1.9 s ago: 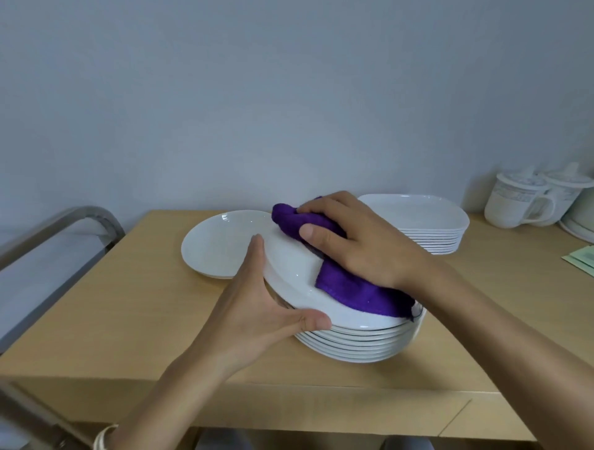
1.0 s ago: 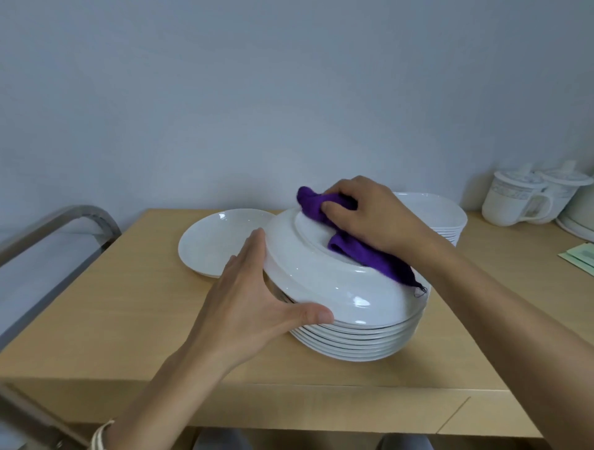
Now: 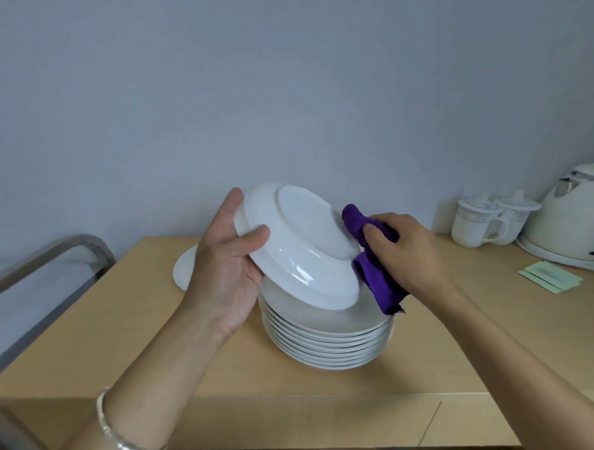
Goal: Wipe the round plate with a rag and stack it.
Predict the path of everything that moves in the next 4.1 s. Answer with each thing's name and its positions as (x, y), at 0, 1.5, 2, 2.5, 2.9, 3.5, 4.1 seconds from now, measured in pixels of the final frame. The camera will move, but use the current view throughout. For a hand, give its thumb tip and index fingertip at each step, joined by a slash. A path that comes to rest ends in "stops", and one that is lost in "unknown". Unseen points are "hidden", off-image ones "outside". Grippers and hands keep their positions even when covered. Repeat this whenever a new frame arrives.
purple rag: (372, 261) (334, 295) (328, 287) (324, 294) (289, 298) (356, 293) (314, 274)
round white plate: (300, 246) (224, 260) stops
left hand: (268, 237)/(247, 192) (234, 291)/(272, 264) (247, 280)/(244, 256) (284, 305)/(255, 244) (320, 329)/(259, 246) (319, 323)/(277, 264) (310, 324)/(266, 254)
right hand: (370, 224)/(360, 230) (320, 267)/(317, 263) (310, 280)/(317, 253) (314, 314)/(307, 266) (277, 292)/(270, 262) (346, 290)/(352, 275) (301, 260)/(310, 234)

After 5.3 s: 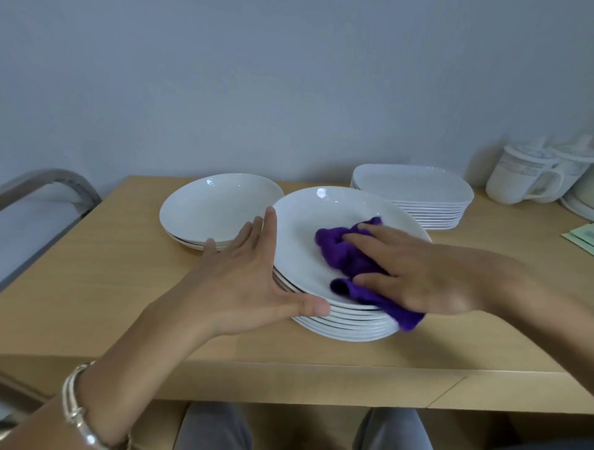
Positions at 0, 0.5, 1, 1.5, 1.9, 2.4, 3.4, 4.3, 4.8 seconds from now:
purple rag: (356, 263) (324, 233) (318, 276) (352, 234) (327, 260) (383, 241) (485, 72) (349, 232) (330, 238)
round white plate: (350, 247) (350, 247) (350, 247) (350, 247) (350, 247) (350, 247) (355, 186) (326, 240) (326, 247)
left hand: (329, 309)/(271, 201) (329, 306)/(271, 204) (332, 311)/(270, 202) (330, 305)/(274, 211) (340, 312)/(319, 248) (344, 307)/(301, 283) (337, 130)/(323, 178) (250, 189)/(265, 196) (327, 299)/(272, 193)
right hand: (350, 273)/(338, 233) (307, 214)/(314, 179) (313, 274)/(294, 254) (342, 217)/(348, 186) (326, 256)/(325, 245) (383, 194)/(373, 183) outside (342, 193)/(337, 178) (307, 203)/(303, 176)

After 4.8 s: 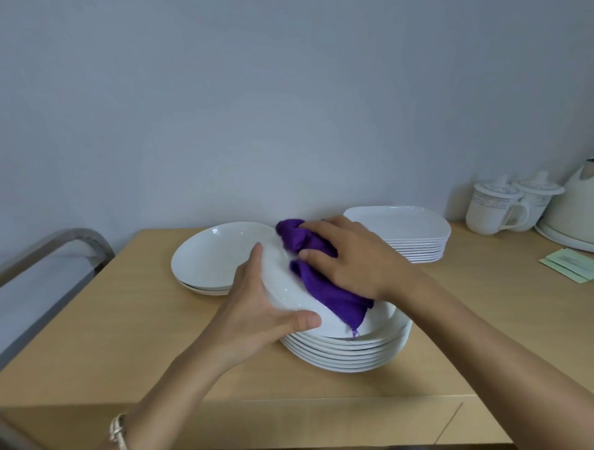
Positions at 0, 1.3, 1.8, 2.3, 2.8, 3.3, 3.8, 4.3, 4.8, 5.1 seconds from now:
purple rag: (323, 276) (300, 239) (365, 244) (323, 287) (270, 265) (307, 236) (323, 258) (343, 261) (322, 275) (353, 272)
round white plate: (320, 285) (325, 283) (327, 276) (323, 275) (332, 276) (326, 282) (317, 280) (320, 280) (319, 285) (321, 280)
left hand: (322, 331)/(271, 240) (322, 325)/(274, 225) (321, 322)/(263, 229) (321, 333)/(243, 220) (312, 334)/(220, 216) (317, 336)/(254, 232) (316, 332)/(271, 241) (320, 330)/(261, 232) (321, 334)/(260, 234) (314, 327)/(263, 236)
right hand: (301, 248)/(297, 225) (266, 209)/(267, 205) (353, 219)/(352, 225) (319, 311)/(317, 266) (254, 245)/(261, 228) (291, 208)/(295, 208) (313, 261)/(308, 241) (325, 232)/(324, 220) (299, 234)/(299, 222) (337, 238)/(338, 228)

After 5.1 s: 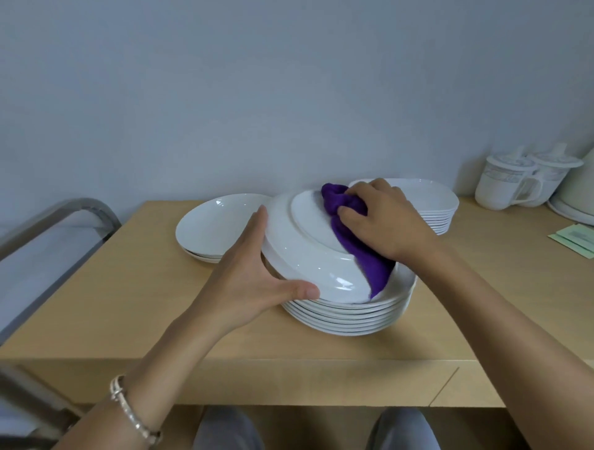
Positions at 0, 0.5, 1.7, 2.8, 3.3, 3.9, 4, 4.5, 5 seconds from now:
purple rag: (355, 241) (359, 247) (326, 261) (336, 263) (300, 269) (367, 261) (352, 276) (310, 235) (350, 276)
round white plate: (322, 247) (324, 246) (227, 204) (230, 220) stops
left hand: (314, 292)/(265, 204) (284, 225)/(295, 219) (245, 222)/(237, 223) (272, 231)/(258, 202) (325, 292)/(268, 208) (318, 288)/(278, 216) (320, 293)/(281, 209) (320, 298)/(287, 225) (319, 299)/(289, 213)
right hand: (340, 207)/(342, 197) (347, 222)/(346, 210) (312, 244)/(317, 228) (316, 248)/(317, 230) (297, 275)/(280, 257) (361, 254)/(362, 248) (347, 270)/(334, 268) (300, 227)/(303, 205) (341, 279)/(328, 264)

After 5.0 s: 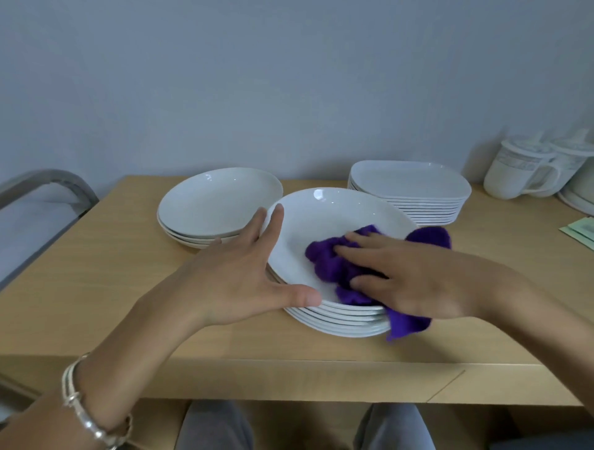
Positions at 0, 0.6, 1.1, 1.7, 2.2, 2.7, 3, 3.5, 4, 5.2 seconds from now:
purple rag: (356, 271) (345, 219) (305, 259) (368, 242) (302, 257) (400, 232) (348, 294) (389, 229) (371, 233) (367, 264)
left hand: (323, 300)/(288, 195) (323, 293)/(281, 205) (321, 301)/(282, 173) (318, 297)/(278, 215) (327, 315)/(269, 208) (325, 310)/(277, 229) (325, 310)/(273, 213) (328, 306)/(275, 218) (355, 316)/(312, 217) (363, 319)/(311, 198)
right hand: (347, 274)/(330, 256) (334, 209)/(337, 181) (291, 259)/(276, 233) (359, 226)/(365, 203) (290, 253)/(288, 239) (392, 216)/(400, 195) (334, 271)/(333, 259) (385, 207)/(379, 186) (370, 220)/(367, 213) (381, 259)/(342, 260)

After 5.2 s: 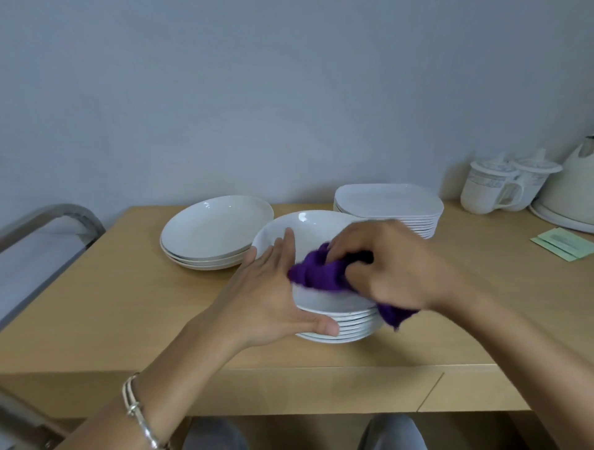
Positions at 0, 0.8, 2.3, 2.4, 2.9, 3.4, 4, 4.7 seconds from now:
purple rag: (339, 274) (379, 212) (414, 190) (402, 186) (322, 230) (288, 237) (314, 252) (270, 234)
round white plate: (322, 261) (322, 261) (319, 196) (314, 209) (313, 258) (310, 264) (305, 258) (313, 268)
left hand: (341, 325)/(294, 220) (335, 316)/(315, 265) (288, 155)/(308, 177) (262, 170)/(291, 172) (244, 225)/(249, 216) (303, 302)/(270, 212) (300, 302)/(266, 234) (305, 302)/(287, 228)
right hand: (349, 269)/(318, 272) (383, 216)/(378, 201) (420, 162)/(406, 146) (409, 156)/(394, 140) (313, 204)/(305, 196) (265, 233)/(265, 217) (285, 225)/(283, 221) (229, 193)/(232, 198)

